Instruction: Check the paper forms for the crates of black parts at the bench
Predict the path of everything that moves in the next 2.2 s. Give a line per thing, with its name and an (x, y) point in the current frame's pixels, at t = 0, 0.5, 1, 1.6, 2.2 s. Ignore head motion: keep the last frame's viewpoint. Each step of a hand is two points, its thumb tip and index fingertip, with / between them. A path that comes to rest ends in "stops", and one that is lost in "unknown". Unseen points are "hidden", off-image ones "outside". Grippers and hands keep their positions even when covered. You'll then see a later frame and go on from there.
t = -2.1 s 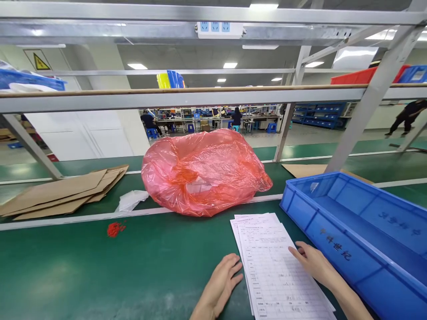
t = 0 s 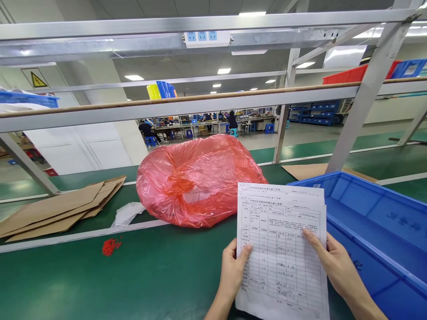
left hand: (251, 243)/(253, 242) (251, 246)/(254, 243) (246, 244)/(253, 241) (243, 244)/(250, 242) (240, 244)/(249, 244)
right hand: (304, 228)/(296, 224) (303, 229)/(296, 226) (299, 231)/(295, 225) (296, 233)/(293, 227) (301, 238)/(301, 243)

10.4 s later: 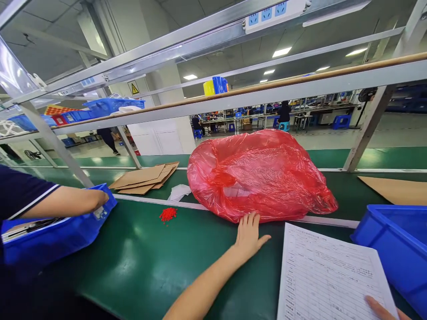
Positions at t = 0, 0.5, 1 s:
stack of white paper forms: hidden (308, 243) (292, 217)
large red plastic bag: (257, 176) (260, 161) hidden
left hand: (267, 237)/(262, 220) (257, 170)/(253, 168) unknown

